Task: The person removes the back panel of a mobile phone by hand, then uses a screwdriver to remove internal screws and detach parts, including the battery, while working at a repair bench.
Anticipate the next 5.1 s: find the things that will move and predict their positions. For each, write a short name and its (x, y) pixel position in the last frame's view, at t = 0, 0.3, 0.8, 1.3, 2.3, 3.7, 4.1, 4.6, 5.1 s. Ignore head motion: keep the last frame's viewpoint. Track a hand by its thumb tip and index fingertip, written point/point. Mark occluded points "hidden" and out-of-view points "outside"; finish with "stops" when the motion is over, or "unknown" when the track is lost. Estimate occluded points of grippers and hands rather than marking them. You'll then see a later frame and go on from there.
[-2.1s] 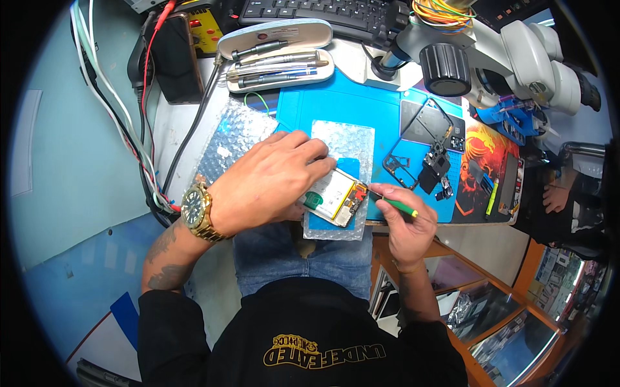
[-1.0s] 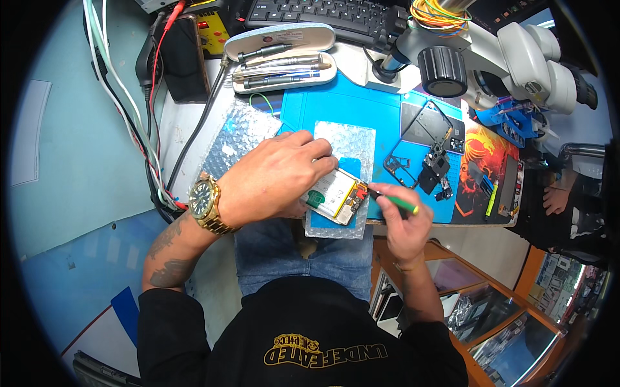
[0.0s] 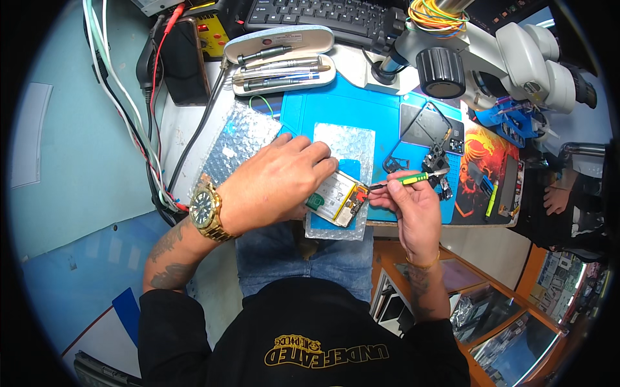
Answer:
opened phone body with battery: (324, 193) (324, 194) (325, 194) (323, 193) (325, 195) (299, 242) (283, 281) (276, 245) (259, 271)
green precision screwdriver: (401, 181) (402, 183) (401, 181) (402, 190) (400, 178) (381, 184) stops
left hand: (297, 203)/(333, 166) (297, 207)/(332, 169) (297, 204)/(334, 169) (296, 207)/(334, 167) (299, 201)/(336, 166) (277, 259)/(310, 214) (268, 297)/(294, 260) (231, 279)/(235, 209) (220, 231)/(271, 220)
right hand: (395, 180)/(389, 176) (394, 183)/(388, 179) (396, 181)/(389, 177) (393, 191)/(390, 182) (395, 177)/(388, 175) (373, 230)/(372, 206) (335, 270)/(320, 255) (335, 268)/(327, 244) (327, 301)/(328, 292)

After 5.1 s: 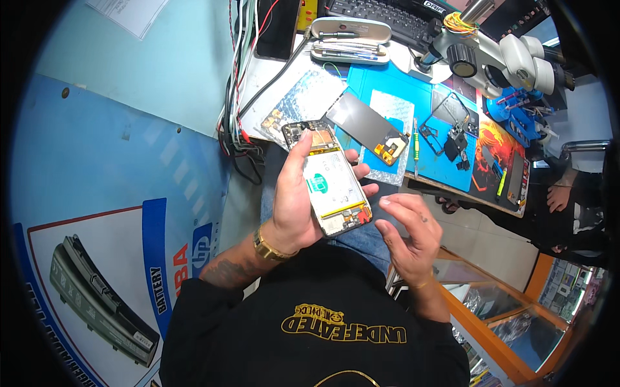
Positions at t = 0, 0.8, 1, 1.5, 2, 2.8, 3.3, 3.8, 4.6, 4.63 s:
opened phone body with battery: (327, 178) (342, 175) (339, 176) (346, 181) (346, 179) (350, 177) (345, 177) (339, 204) (333, 202) (329, 204)
left hand: (303, 134)/(348, 133) (315, 127)/(366, 149) (307, 120)/(364, 140) (314, 125)/(365, 149) (311, 118)/(363, 141) (302, 110)/(373, 137) (289, 131)/(374, 155) (273, 171)/(373, 166) (299, 190)/(363, 183) (300, 192)/(362, 186)
right hand: (378, 219)/(384, 203) (365, 225)/(370, 215) (368, 240)/(381, 221) (376, 232)/(385, 211) (373, 234)/(409, 219) (367, 247)/(392, 229) (362, 257)/(357, 241) (364, 217)/(359, 195) (338, 223)/(337, 193) (337, 224)/(336, 192)

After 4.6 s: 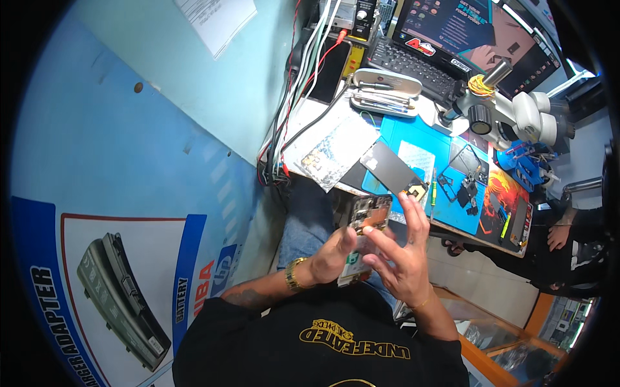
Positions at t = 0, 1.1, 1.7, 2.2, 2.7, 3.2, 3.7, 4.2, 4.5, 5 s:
opened phone body with battery: (360, 239) (331, 156) (345, 146) stops
black phone display panel with flex cable: (393, 171) (393, 171) (446, 183) (401, 196) (358, 194) (357, 212) (373, 226) (384, 221) (391, 218) (401, 219)
left hand: (341, 227)/(388, 226) (340, 144)/(342, 133) (345, 138)/(339, 112) (387, 206)/(393, 206) (341, 195)/(349, 192) (341, 207)/(349, 208) (364, 216)/(380, 209) (373, 212)/(385, 211) (377, 208)/(388, 210) (388, 209)/(398, 209)
right hand: (366, 257)/(371, 229) (390, 192)/(411, 153) (437, 193)/(472, 173) (389, 222)/(431, 183) (408, 198)/(414, 154) (405, 207)/(406, 157) (402, 219)/(404, 197) (411, 207)/(414, 196) (406, 211)/(411, 201) (411, 205)/(412, 196)

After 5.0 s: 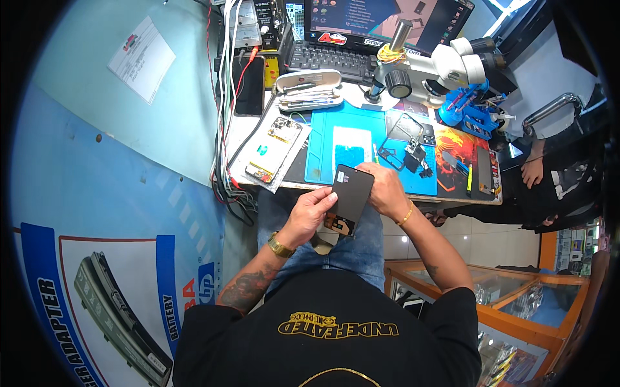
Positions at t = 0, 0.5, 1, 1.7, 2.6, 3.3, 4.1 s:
black phone display panel with flex cable: (348, 199) (338, 196) (313, 165) (348, 157) (334, 152) (337, 160) (339, 161)
blue protective film: (349, 159) (402, 109) (410, 157) (414, 169) (341, 167) (339, 147) (342, 147)
left hand: (334, 194)/(345, 192) (325, 187)/(335, 188) (303, 155)/(298, 153) (343, 155)/(335, 142) (327, 178)/(327, 173) (332, 195)/(308, 146) (337, 190)/(310, 144)
right hand: (358, 185)/(355, 176) (425, 113)/(422, 114) (435, 167)/(433, 167) (425, 184)/(425, 184) (367, 159)/(364, 157) (371, 148)/(371, 148) (371, 150)/(371, 149)

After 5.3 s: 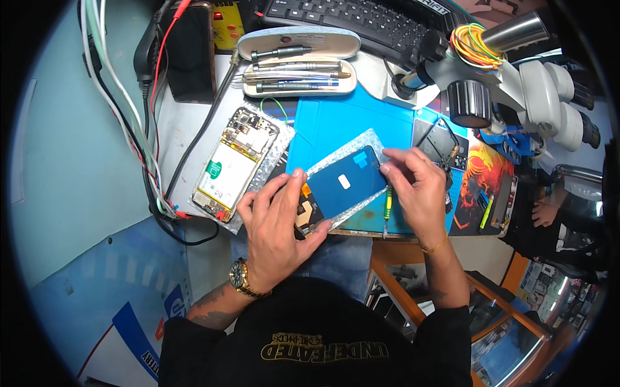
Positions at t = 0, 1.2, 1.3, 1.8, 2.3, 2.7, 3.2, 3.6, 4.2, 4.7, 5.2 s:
black phone display panel with flex cable: (335, 190) (330, 204) (336, 212) (333, 273) (324, 283) (328, 287) (328, 285) (330, 294) (340, 251) (337, 187) (344, 187)
blue protective film: (346, 182) (336, 197) (342, 204) (335, 258) (327, 269) (330, 278) (328, 280) (338, 325) (286, 314) (270, 248) (364, 224)
left hand: (321, 222)/(296, 170) (318, 229)/(308, 177) (325, 236)/(317, 190) (315, 278)/(306, 254) (310, 264)/(311, 243) (305, 263)/(305, 250) (306, 272)/(304, 268) (308, 330)/(305, 326) (248, 334)/(247, 323) (236, 278)/(236, 265) (325, 223)/(324, 227)
right hand: (387, 167)/(389, 153) (376, 224)/(390, 185) (376, 216)/(386, 175) (345, 263)/(331, 245) (361, 269)/(322, 254) (370, 274)/(308, 264) (368, 271)/(308, 264) (374, 275)/(311, 277) (368, 232)/(333, 222) (361, 199)/(360, 171) (386, 239)/(389, 211)

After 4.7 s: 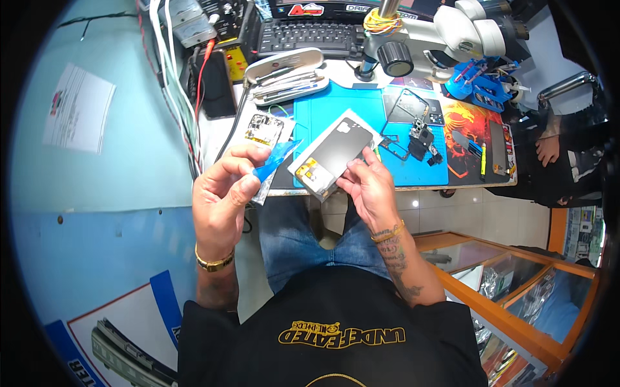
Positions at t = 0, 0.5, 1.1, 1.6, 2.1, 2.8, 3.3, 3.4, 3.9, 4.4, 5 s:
blue protective film: (275, 160) (344, 156) (338, 158) (342, 155) (343, 154) (343, 154) (343, 151) (341, 152) (341, 150) (345, 151) (350, 153)
left hand: (254, 181)/(255, 179) (308, 144)/(311, 154) (332, 128)/(327, 131) (336, 126)/(328, 128) (339, 125)/(331, 128) (338, 124)/(331, 125) (338, 124)/(330, 124) (338, 124)/(330, 123) (339, 129)/(332, 129) (326, 186)/(308, 144) (325, 188)/(308, 141)
right hand: (354, 161)/(353, 145) (372, 174)/(369, 153) (355, 170)/(350, 176) (356, 167)/(351, 176) (355, 168)/(352, 176) (353, 165)/(352, 176) (398, 134)/(396, 127) (383, 131)/(378, 121) (351, 128)/(349, 123) (363, 125)/(363, 124) (370, 121)/(369, 123)

